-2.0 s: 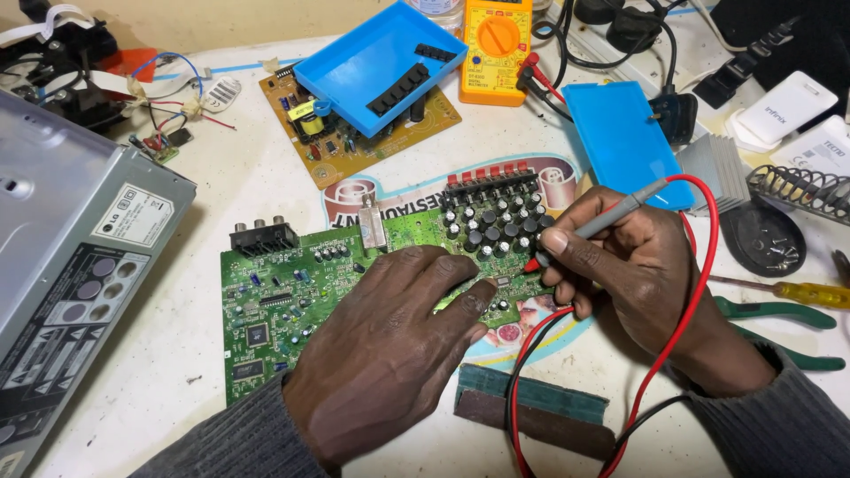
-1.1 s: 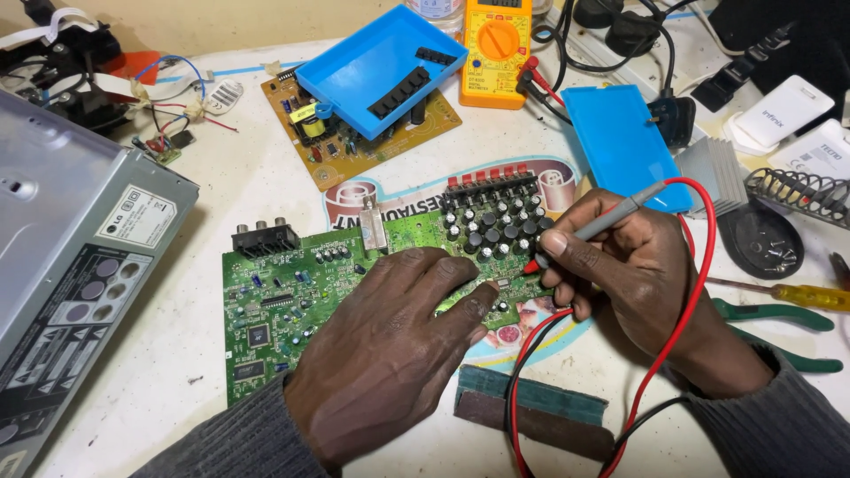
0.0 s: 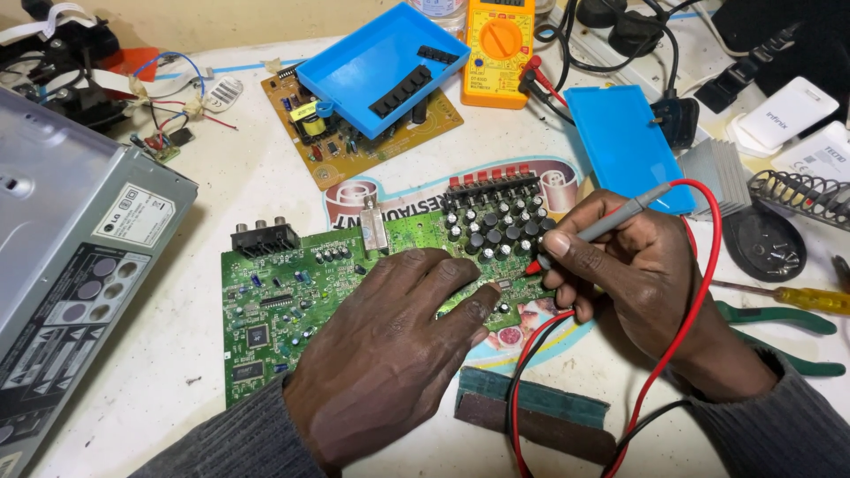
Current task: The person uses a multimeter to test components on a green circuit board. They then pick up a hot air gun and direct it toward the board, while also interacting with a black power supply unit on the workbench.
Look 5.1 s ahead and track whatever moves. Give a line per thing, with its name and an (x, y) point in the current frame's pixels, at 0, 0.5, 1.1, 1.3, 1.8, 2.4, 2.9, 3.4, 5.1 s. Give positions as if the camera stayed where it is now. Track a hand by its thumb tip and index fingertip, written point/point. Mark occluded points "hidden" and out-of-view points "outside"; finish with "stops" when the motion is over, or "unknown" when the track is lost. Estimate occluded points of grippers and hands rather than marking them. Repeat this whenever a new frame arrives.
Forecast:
red-tipped gray multimeter probe: (600, 227) (601, 227) (601, 228) (601, 229) (609, 229) (640, 235) (656, 257) (657, 265) (666, 281)
left hand: (476, 332)/(497, 294) (480, 330)/(497, 293) (485, 332)/(487, 297) (484, 330)/(488, 296) (489, 327)/(488, 291) (478, 290)/(484, 287) (467, 276)/(472, 260) (485, 276)/(473, 292) (462, 331)/(472, 325)
right hand: (551, 240)/(558, 251) (553, 242)/(559, 250) (553, 241)/(560, 252) (551, 242)/(558, 253) (560, 237)/(560, 250) (567, 254)/(583, 267) (600, 271)/(594, 272) (609, 272)/(600, 272) (610, 284)/(608, 278)

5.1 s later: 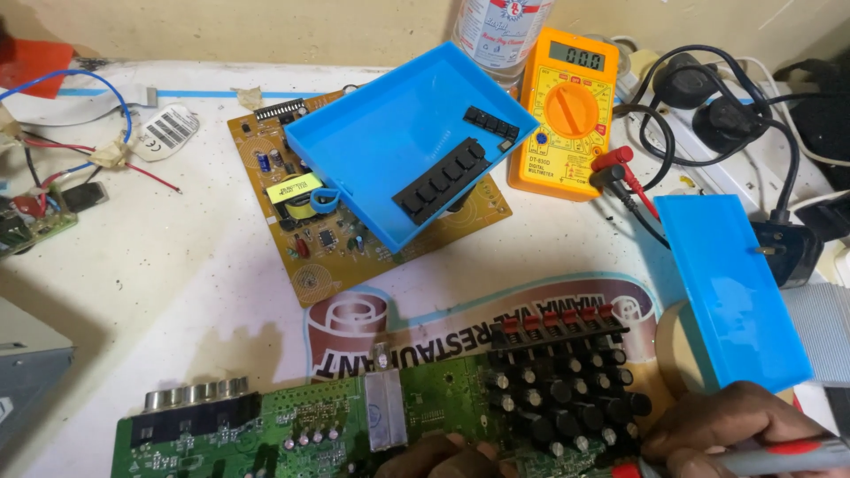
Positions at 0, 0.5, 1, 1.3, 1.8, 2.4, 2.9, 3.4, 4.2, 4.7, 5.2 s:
red-tipped gray multimeter probe: (757, 462) (759, 464) (756, 459) (754, 457) (753, 456) (750, 459) (752, 459) (751, 459) (751, 456) (749, 457) (727, 435)
left hand: (461, 449)/(472, 437) (447, 446)/(473, 446) (473, 451)/(482, 442) (487, 455)/(485, 435) (491, 456)/(493, 443) (497, 432)/(491, 406) (494, 414)/(492, 393) (501, 399)/(503, 383) unknown
right hand: (674, 445)/(669, 431) (675, 454)/(670, 437) (663, 442)/(663, 436) (658, 439)/(659, 438) (654, 444)/(656, 436) (666, 430)/(667, 423) (660, 438)/(660, 428) (665, 441)/(662, 429) (665, 455)/(666, 447) (650, 436)/(690, 460) (641, 430)/(640, 443)

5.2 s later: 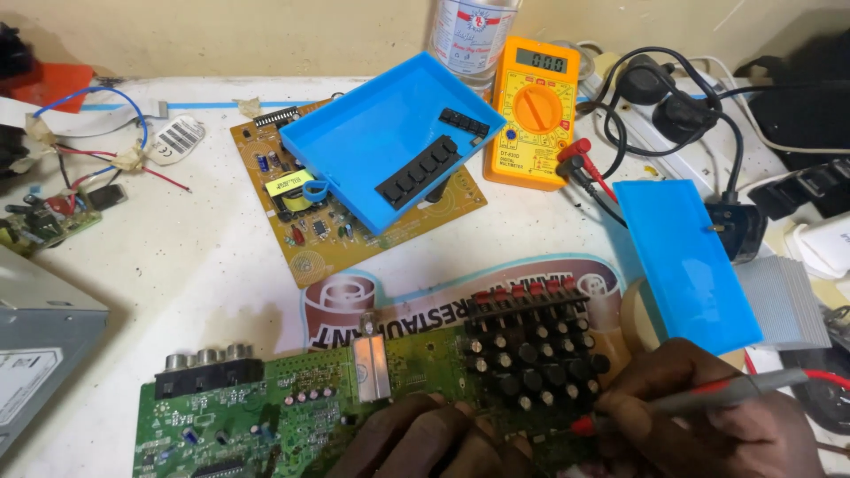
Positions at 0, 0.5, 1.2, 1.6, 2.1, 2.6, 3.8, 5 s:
red-tipped gray multimeter probe: (691, 400) (681, 399) (677, 396) (674, 394) (674, 394) (676, 394) (687, 382) outside
left hand: (514, 441)/(499, 454) (509, 457)/(492, 465) outside/(528, 460) outside/(529, 461) outside/(529, 461) outside/(531, 461) outside outside
right hand: (615, 400)/(614, 413) (612, 403)/(615, 420) (610, 401)/(604, 418) (608, 398)/(606, 410) (609, 400)/(606, 412) (610, 401)/(606, 414) (631, 390)/(626, 403) outside

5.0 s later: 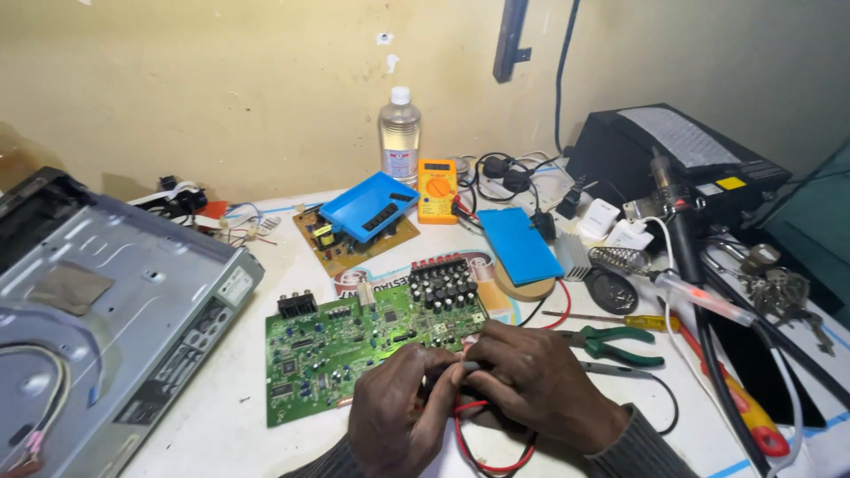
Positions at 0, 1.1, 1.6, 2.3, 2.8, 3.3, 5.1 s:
red-tipped gray multimeter probe: (467, 366) (471, 373) (482, 376) (477, 379) (478, 376) (480, 375) (483, 383)
black hot air gun: (677, 212) (677, 212) (677, 212) (677, 212) (677, 212) (677, 212) (775, 355)
left hand: (457, 365)/(456, 359) (457, 370)/(462, 358) (466, 377)/(466, 377) (473, 383)/(471, 370) (471, 381)/(469, 370) (473, 379)/(472, 372) (439, 320)/(481, 322)
right hand: (463, 369)/(470, 360) (463, 380)/(486, 372) (477, 382)/(487, 365) (711, 235)/(716, 194) (710, 216)/(723, 199) (709, 223)/(723, 197) outside/(835, 318)

